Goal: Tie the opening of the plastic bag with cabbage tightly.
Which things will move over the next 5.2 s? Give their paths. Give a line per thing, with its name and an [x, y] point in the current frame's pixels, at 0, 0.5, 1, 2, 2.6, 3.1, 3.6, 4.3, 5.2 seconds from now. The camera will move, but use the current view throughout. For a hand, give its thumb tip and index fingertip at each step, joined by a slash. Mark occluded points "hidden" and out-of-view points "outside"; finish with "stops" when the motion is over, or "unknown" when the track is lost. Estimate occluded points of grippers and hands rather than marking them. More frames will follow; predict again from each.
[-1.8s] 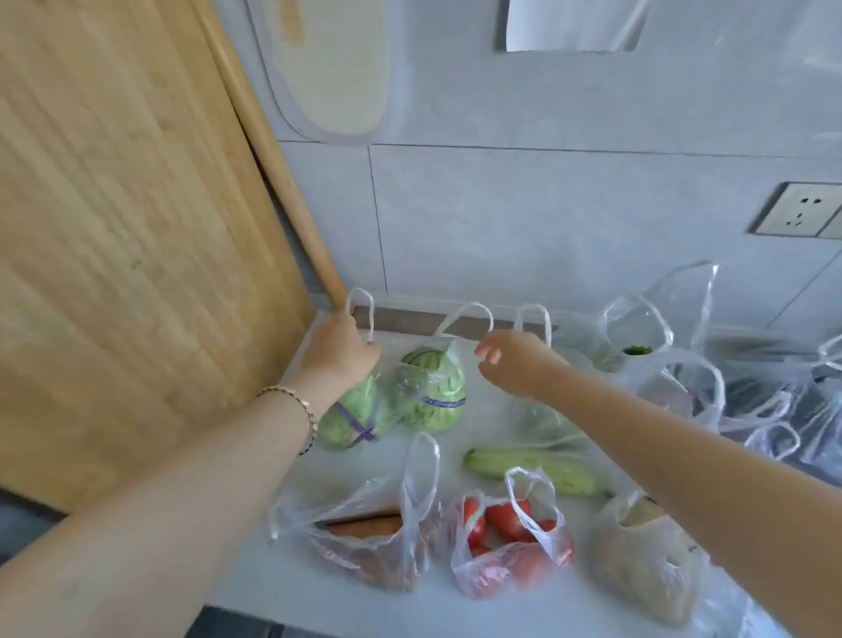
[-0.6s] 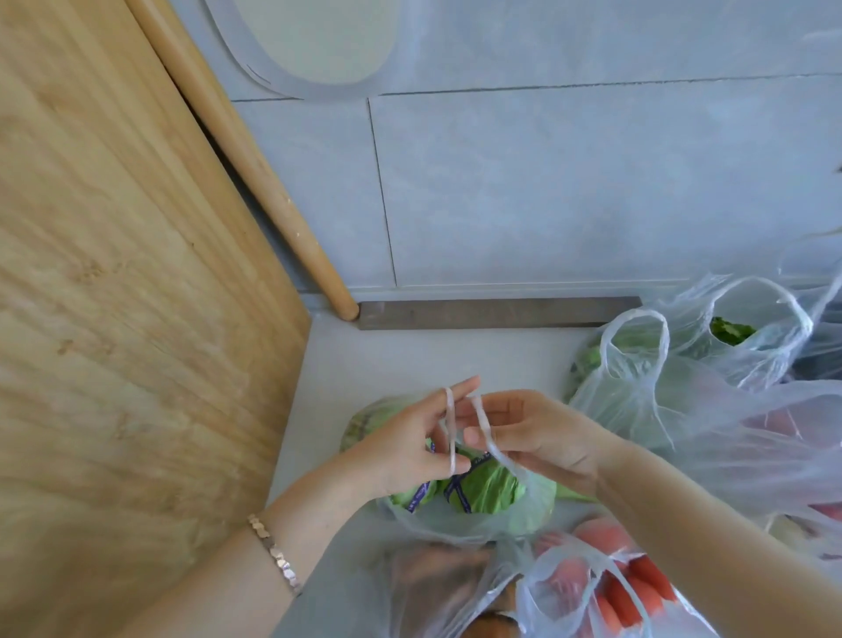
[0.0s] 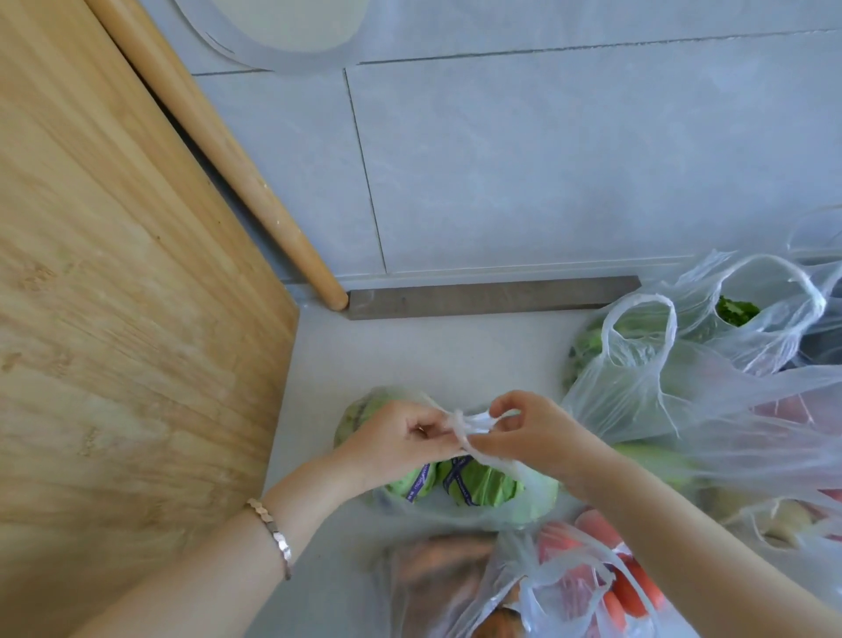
clear plastic bag of cabbages: [447, 471] [449, 465] [450, 435] [449, 444] [447, 438] [443, 455] [448, 455] [451, 443] [352, 418]
left hand: [469, 440]/[466, 458] [473, 421]/[449, 438] [446, 443]/[408, 462] [452, 396]/[429, 427] [420, 399]/[412, 417] [453, 424]/[467, 377] [464, 425]/[462, 436] [462, 408]/[444, 422] [351, 369]/[340, 387]
right hand: [460, 436]/[477, 423] [496, 400]/[479, 406] [467, 386]/[496, 378] [467, 367]/[468, 380] [480, 358]/[492, 373] [445, 411]/[430, 398] [473, 398]/[499, 412] [474, 372]/[489, 386] [467, 396]/[455, 394]

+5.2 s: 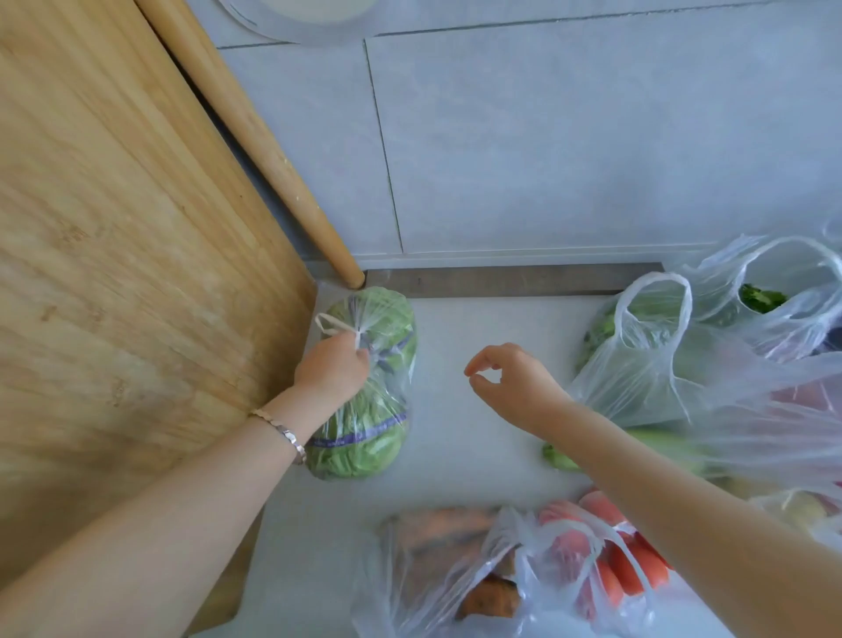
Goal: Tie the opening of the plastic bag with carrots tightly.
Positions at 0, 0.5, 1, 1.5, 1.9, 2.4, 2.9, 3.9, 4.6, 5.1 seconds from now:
clear plastic bag of cabbages: [362, 388] [346, 379] stops
clear plastic bag of carrots: [447, 568] [470, 563] [459, 546] [484, 499] [477, 512] [469, 500] [473, 495] [480, 490] [481, 490] [493, 514]
left hand: [362, 342]/[352, 359] [449, 613]/[443, 544] [341, 470]/[344, 505] [490, 471]/[504, 385] [536, 492]/[552, 424] [494, 471]/[482, 491] [470, 507]/[452, 420] [477, 460]/[427, 462] [414, 426]/[415, 431] [517, 472]/[515, 464]
right hand: [474, 371]/[463, 369] [528, 633]/[505, 528] [593, 435]/[577, 465] [516, 437]/[481, 418] [493, 498]/[505, 484] [539, 425]/[569, 439] [476, 475]/[488, 426] [501, 420]/[518, 433] [542, 428]/[564, 436] [505, 459]/[523, 465]

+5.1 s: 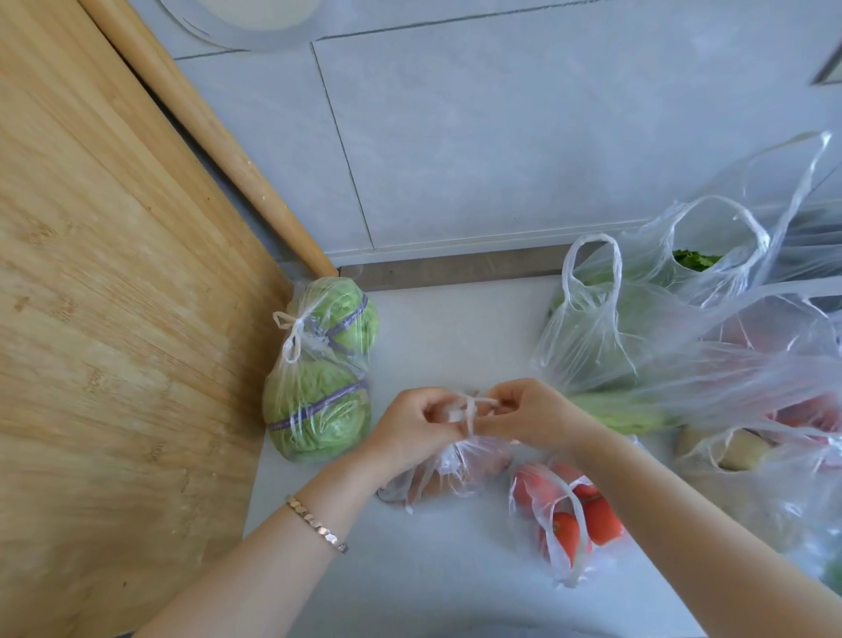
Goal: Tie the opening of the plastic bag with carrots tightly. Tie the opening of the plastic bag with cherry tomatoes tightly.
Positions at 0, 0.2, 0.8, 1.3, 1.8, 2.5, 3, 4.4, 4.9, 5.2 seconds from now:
clear plastic bag of carrots: [447, 460] [445, 459] [435, 443] [428, 444] stops
small clear plastic bag of tomatoes: [568, 513] [568, 513] [568, 513] [568, 513] [589, 523] [567, 490] [573, 495] [565, 491] [553, 491] [563, 489]
left hand: [478, 431]/[473, 422] [442, 417]/[437, 451] [364, 392]/[342, 410] [395, 388]/[385, 363] [551, 501]/[553, 522] [476, 445]/[507, 414] [531, 459]/[542, 393] [526, 415]/[521, 439] [507, 451]/[491, 460] [522, 434]/[550, 424]
right hand: [466, 420]/[482, 424] [499, 398]/[536, 423] [494, 389]/[516, 383] [516, 377]/[514, 368] [600, 497]/[620, 457] [667, 417]/[641, 424] [585, 445]/[566, 387] [601, 423]/[648, 438] [596, 453]/[636, 476] [612, 434]/[601, 436]

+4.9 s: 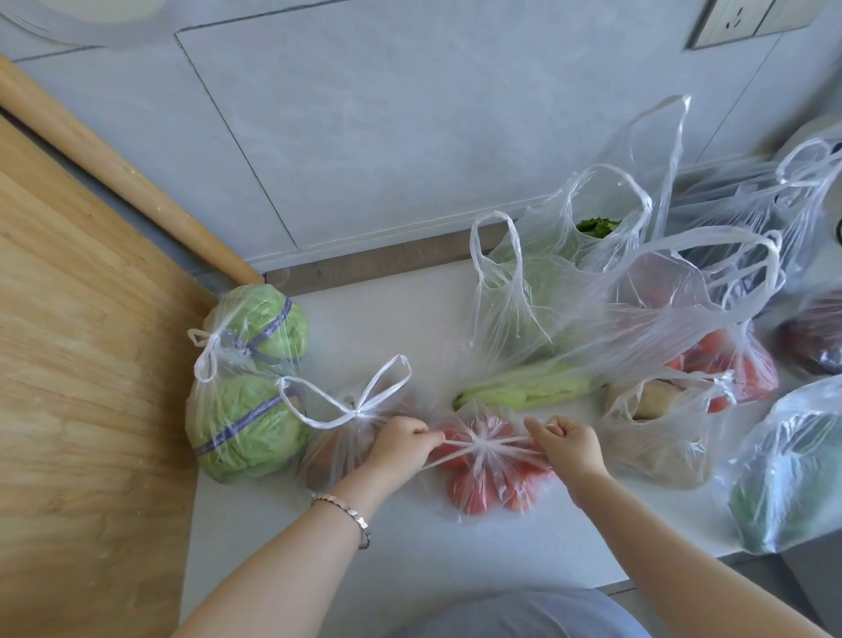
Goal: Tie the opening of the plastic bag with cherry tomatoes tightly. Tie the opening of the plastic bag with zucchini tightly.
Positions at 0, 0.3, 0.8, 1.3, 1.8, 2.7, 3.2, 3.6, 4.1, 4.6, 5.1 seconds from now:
clear plastic bag of zucchini: [539, 375] [539, 375] [539, 375] [539, 375] [539, 375] [540, 363] [595, 343] [535, 294] [500, 328] [491, 337] [483, 340]
left hand: [443, 435]/[424, 447] [447, 418]/[470, 403] [491, 446]/[487, 437] [470, 431]/[472, 455] [465, 440]/[455, 465] [552, 250]/[539, 239] [485, 196]/[488, 206] [395, 200]/[425, 200] [487, 313]/[494, 240] [463, 307]/[465, 303] [403, 276]/[404, 295]
right hand: [527, 423]/[561, 439] [530, 403]/[516, 408] [494, 433]/[532, 445] [527, 418]/[563, 418] [537, 434]/[564, 433] [605, 270]/[622, 209] [654, 213]/[706, 217] [600, 194]/[578, 200] [499, 291]/[481, 288] [504, 296]/[517, 271] [543, 304]/[563, 306]

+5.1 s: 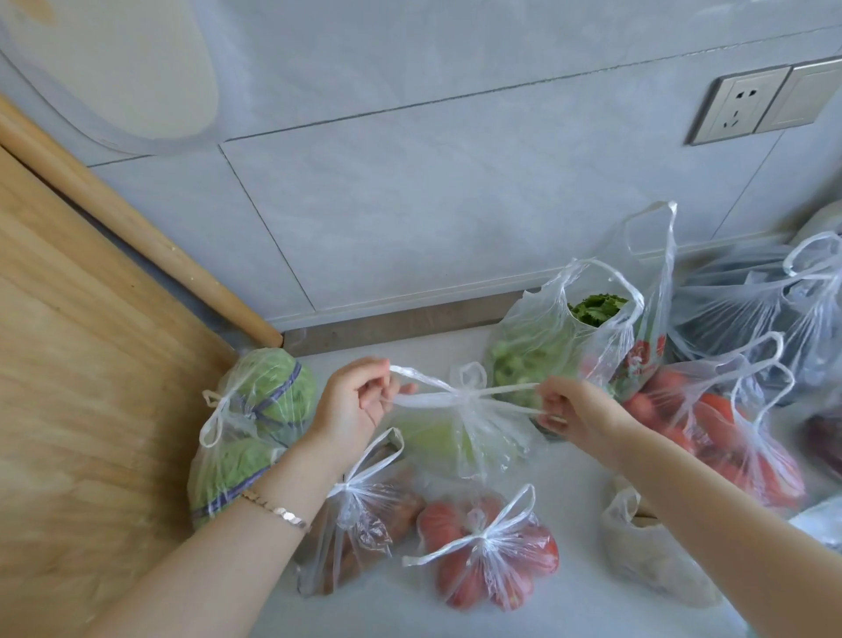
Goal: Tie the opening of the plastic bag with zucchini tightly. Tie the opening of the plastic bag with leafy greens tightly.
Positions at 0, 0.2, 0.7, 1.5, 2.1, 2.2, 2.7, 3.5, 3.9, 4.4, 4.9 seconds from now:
red-printed plastic bag of leafy greens: [572, 342] [572, 342] [572, 342] [572, 342] [572, 342] [572, 342] [572, 342] [572, 342] [572, 342] [580, 366] [600, 348]
left hand: [393, 362]/[386, 387] [441, 378]/[429, 404] [383, 398]/[360, 405] [454, 404]/[427, 418] [410, 399]/[389, 414] [410, 372]/[403, 384] [476, 433]/[483, 402] [408, 387]/[398, 411] [393, 403]/[378, 412] [572, 333]/[573, 323] [550, 246]/[552, 226]
right hand: [534, 391]/[550, 398] [509, 344]/[552, 357] [528, 405]/[550, 403] [501, 413]/[528, 424] [515, 405]/[545, 413] [523, 382]/[529, 394] [461, 428]/[449, 419] [527, 403]/[554, 408] [527, 427]/[556, 434] [640, 287]/[628, 274] [618, 221]/[659, 226]

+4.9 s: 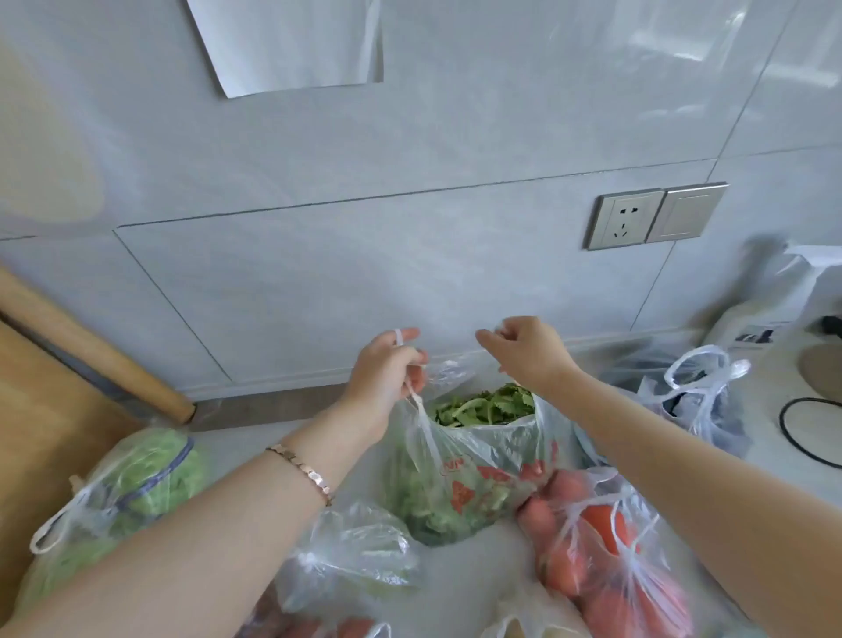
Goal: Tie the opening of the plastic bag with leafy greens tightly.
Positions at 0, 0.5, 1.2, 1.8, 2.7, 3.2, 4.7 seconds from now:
red-printed plastic bag of leafy greens: [471, 460] [404, 461] [405, 473] stops
left hand: [416, 355]/[422, 333] [371, 397]/[396, 364] [346, 449]/[348, 444] [387, 417]/[371, 440] [406, 470]/[412, 414] [404, 455]/[403, 405] [393, 436]/[384, 454]
right hand: [484, 333]/[513, 346] [409, 409]/[399, 391] [450, 441]/[462, 447] [444, 385]/[451, 387] [398, 452]/[413, 416] [405, 441]/[423, 409] [443, 437]/[460, 446]

